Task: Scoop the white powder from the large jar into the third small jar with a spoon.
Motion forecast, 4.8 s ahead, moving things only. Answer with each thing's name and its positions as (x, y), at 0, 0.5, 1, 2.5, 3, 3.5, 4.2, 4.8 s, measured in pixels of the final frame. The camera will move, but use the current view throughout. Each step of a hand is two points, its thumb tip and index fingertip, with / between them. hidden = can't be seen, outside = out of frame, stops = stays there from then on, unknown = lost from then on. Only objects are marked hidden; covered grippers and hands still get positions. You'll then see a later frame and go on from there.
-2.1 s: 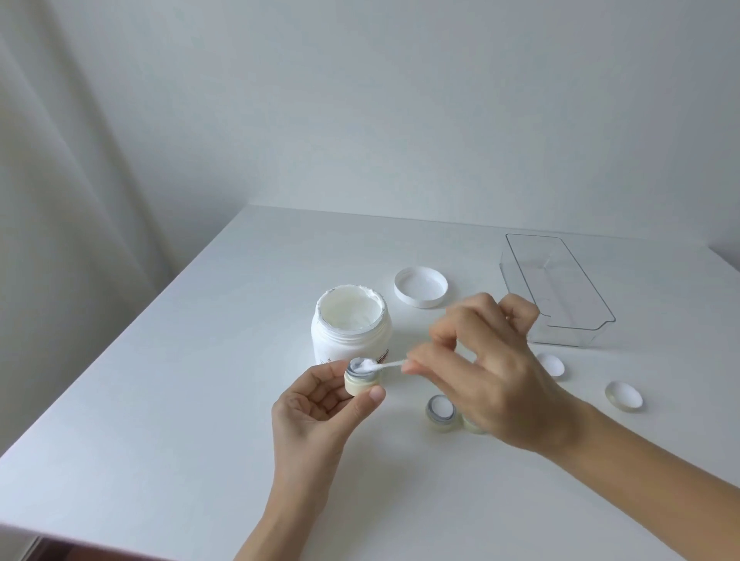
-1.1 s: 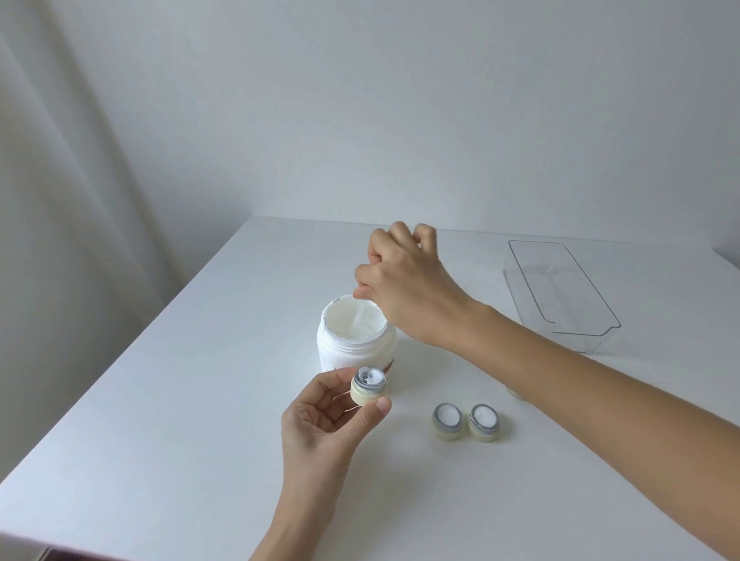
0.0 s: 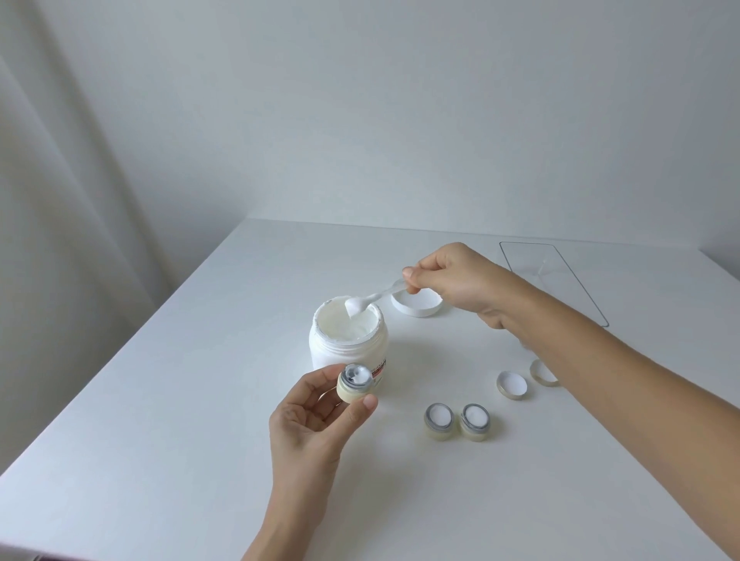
small white plastic spoon: (379, 295) (388, 355) (391, 345) (354, 326) (379, 298) (398, 350) (396, 349) (419, 350)
small cream-colored jar: (355, 383) (358, 385) (357, 386) (372, 384) (372, 387) (365, 384) (363, 382) (358, 379)
left hand: (372, 404)/(355, 374) (377, 407)/(356, 373) (374, 405)/(361, 375) (375, 396)/(365, 366) (388, 413)/(372, 375) (377, 402)/(365, 368) (368, 396)/(371, 381) (364, 389)/(370, 375)
right hand: (402, 269)/(404, 293) (408, 313)/(413, 346) (414, 306)/(420, 329) (345, 293)/(361, 305) (405, 268)/(410, 296) (418, 315)/(425, 349) (429, 316)/(432, 328) (469, 320)/(465, 328)

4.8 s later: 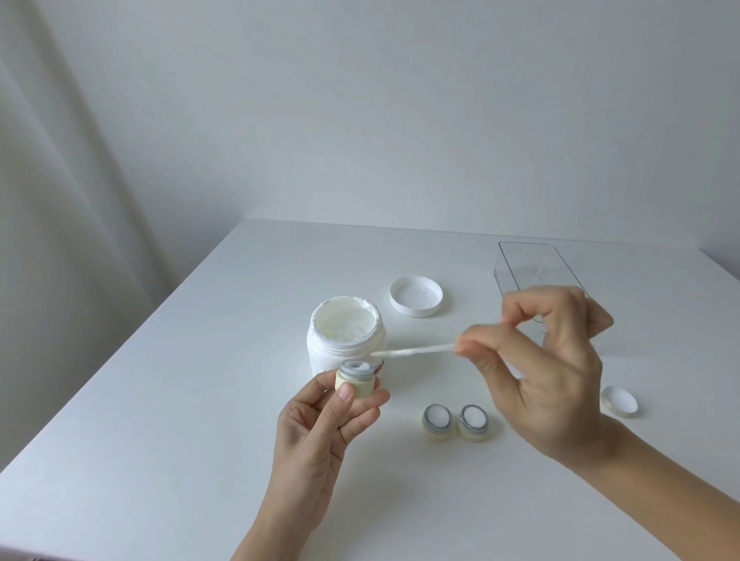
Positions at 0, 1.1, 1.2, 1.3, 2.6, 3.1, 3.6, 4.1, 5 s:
small white plastic spoon: (416, 350) (378, 297) (382, 295) (387, 293) (384, 374) (419, 336) (408, 351) (406, 355) (416, 354)
small cream-colored jar: (355, 379) (360, 381) (359, 379) (357, 378) (356, 383) (356, 380) (361, 384) (370, 387) (367, 381)
left hand: (360, 390)/(367, 375) (372, 406)/(362, 372) (371, 404)/(361, 371) (369, 400)/(360, 369) (366, 400)/(359, 373) (372, 405)/(352, 374) (377, 409)/(360, 371) (365, 401)/(374, 371) (376, 403)/(366, 370)
right hand: (466, 320)/(463, 329) (403, 269)/(407, 298) (407, 270)/(408, 296) (410, 275)/(410, 298) (411, 367)/(421, 363) (455, 312)/(466, 347) (440, 322)/(452, 357) (437, 320)/(449, 355) (445, 317)/(454, 352)

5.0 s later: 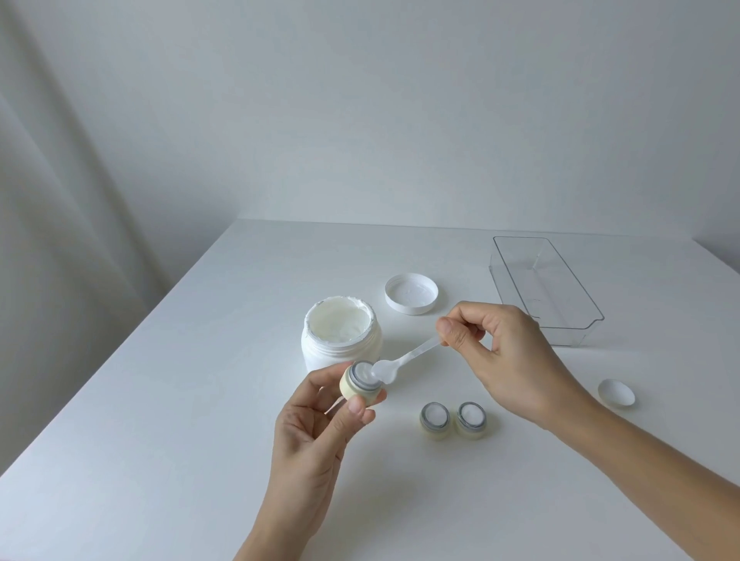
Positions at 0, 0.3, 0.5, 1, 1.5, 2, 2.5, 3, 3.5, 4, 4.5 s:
small white plastic spoon: (410, 354) (407, 360) (404, 367) (402, 334) (370, 323) (394, 303) (405, 294) (388, 347) (402, 339) (403, 353) (404, 344)
left hand: (370, 406)/(360, 372) (370, 412)/(348, 381) (368, 412)/(342, 382) (376, 411)/(344, 385) (366, 410)/(336, 383) (364, 407)/(335, 383) (364, 404)/(344, 375) (366, 406)/(352, 369) (363, 406)/(340, 373) (364, 400)/(354, 365) (359, 405)/(364, 375)
right hand: (438, 315)/(448, 350) (436, 323)/(448, 358) (436, 330)/(448, 368) (436, 313)/(446, 351) (400, 315)/(388, 314) (423, 280)/(420, 290) (435, 267)/(433, 287) (410, 313)/(413, 331) (433, 307)/(436, 329) (427, 319)/(430, 339) (426, 310)/(428, 325)

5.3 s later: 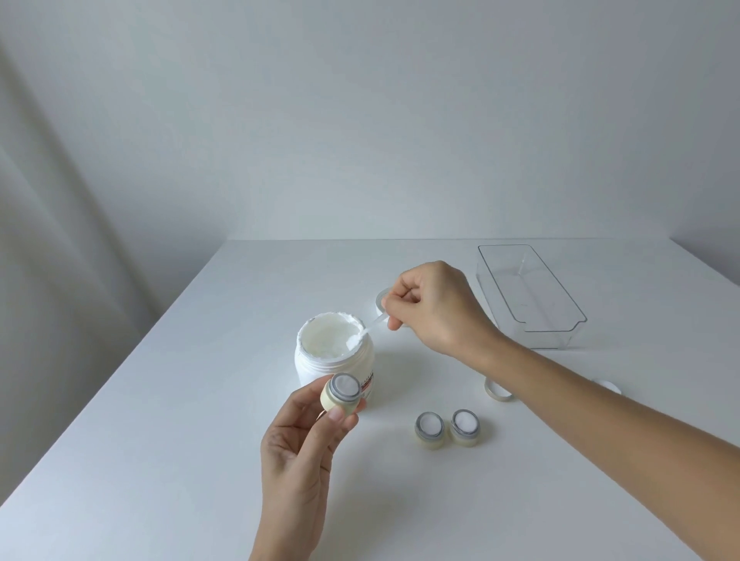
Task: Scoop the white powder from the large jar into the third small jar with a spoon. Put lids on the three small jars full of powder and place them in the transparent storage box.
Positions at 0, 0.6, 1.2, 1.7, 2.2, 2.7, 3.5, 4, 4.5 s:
small white plastic spoon: (370, 327) (381, 310) (390, 321) (415, 310) (421, 318) stops
small cream-colored jar: (341, 394) (342, 394) (341, 394) (350, 397) (410, 389) (427, 372) (439, 378) (443, 384) (444, 385)
small gold lid with white lining: (498, 390) (498, 390) (498, 390) (498, 390) (498, 390) (498, 387) (458, 370) (458, 384) (454, 383)
left hand: (336, 413)/(340, 382) (340, 414)/(341, 385) (343, 413)/(337, 383) (356, 424)/(344, 391) (420, 419)/(398, 382) (437, 391)/(423, 370) (449, 398)/(440, 370) (456, 408)/(444, 365) (457, 406)/(443, 366)
right hand: (395, 301)/(394, 317) (403, 285)/(401, 293) (428, 302)/(417, 306) (431, 302)/(424, 301) (550, 335)/(538, 332) (501, 380)/(470, 365) (452, 374)/(454, 353) (452, 389)/(452, 377) (452, 381)/(455, 376)

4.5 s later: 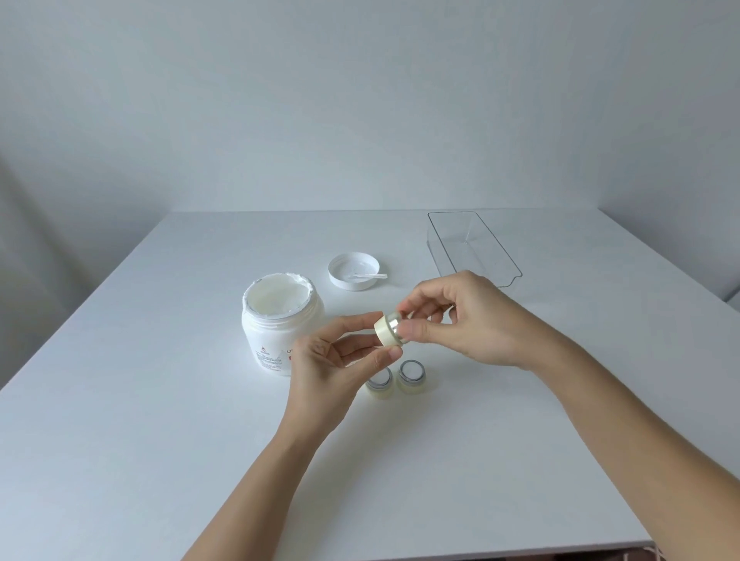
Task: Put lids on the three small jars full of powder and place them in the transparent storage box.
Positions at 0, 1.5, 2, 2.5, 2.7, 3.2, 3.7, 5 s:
small cream-colored jar: (387, 332) (386, 330) (420, 330) stops
small cream-colored jar: (380, 382) (380, 382) (380, 382) (375, 355) (374, 344) (379, 329) stops
small gold lid with white lining: (395, 326) (393, 323) (421, 324) stops
small gold lid with white lining: hidden hidden hidden (471, 325) (466, 316) (393, 315) (387, 326) (387, 326)
left hand: (399, 350)/(386, 313) (402, 353)/(387, 319) (399, 404)/(381, 357) (389, 373)/(383, 347) (388, 366)/(377, 337) (391, 344)/(383, 319) (390, 353)/(379, 328) (391, 352)/(378, 325)
right hand: (394, 326)/(398, 323) (385, 329)/(387, 323) (418, 328)/(405, 308) (462, 333)/(451, 304) (456, 317)/(438, 305) (389, 319)/(404, 321) (392, 340)/(382, 314) (387, 333)/(385, 320)

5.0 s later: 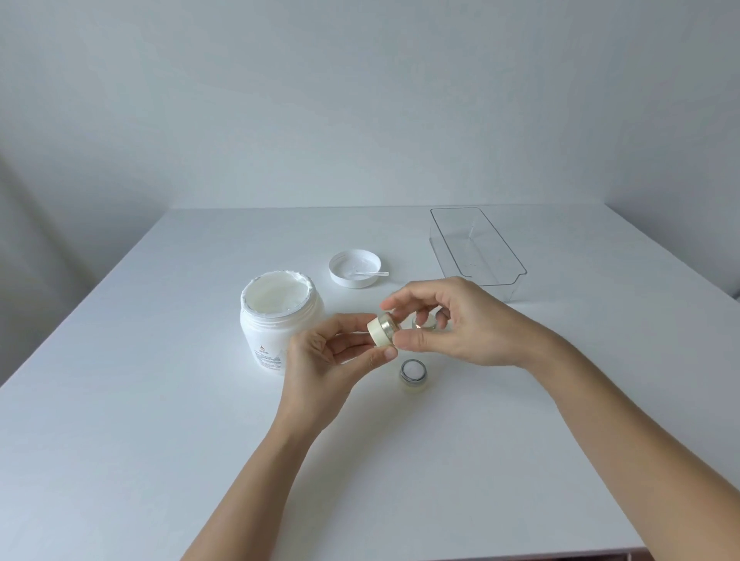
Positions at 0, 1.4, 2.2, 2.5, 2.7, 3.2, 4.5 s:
small cream-colored jar: (380, 332) (455, 323) hidden hidden hidden hidden hidden
small cream-colored jar: (413, 375) (413, 375) (406, 353) (403, 344) (400, 347) (403, 352) (405, 355)
small gold lid with white lining: (388, 325) (455, 315) hidden hidden hidden hidden hidden
small gold lid with white lining: hidden hidden (452, 317) (417, 330) (413, 340) (417, 349) (419, 350)
left hand: (392, 351)/(379, 324) (435, 392)/(416, 359) (418, 372)/(410, 341) (412, 365)/(400, 324) (414, 368)/(392, 346) (413, 372)/(397, 348) (417, 376)/(403, 349)
right hand: (388, 333)/(386, 318) (455, 324)/(446, 298) (438, 315)/(439, 309) (410, 335)/(428, 337) (410, 347)/(408, 322) (400, 329)/(426, 361) (401, 349)/(404, 350)

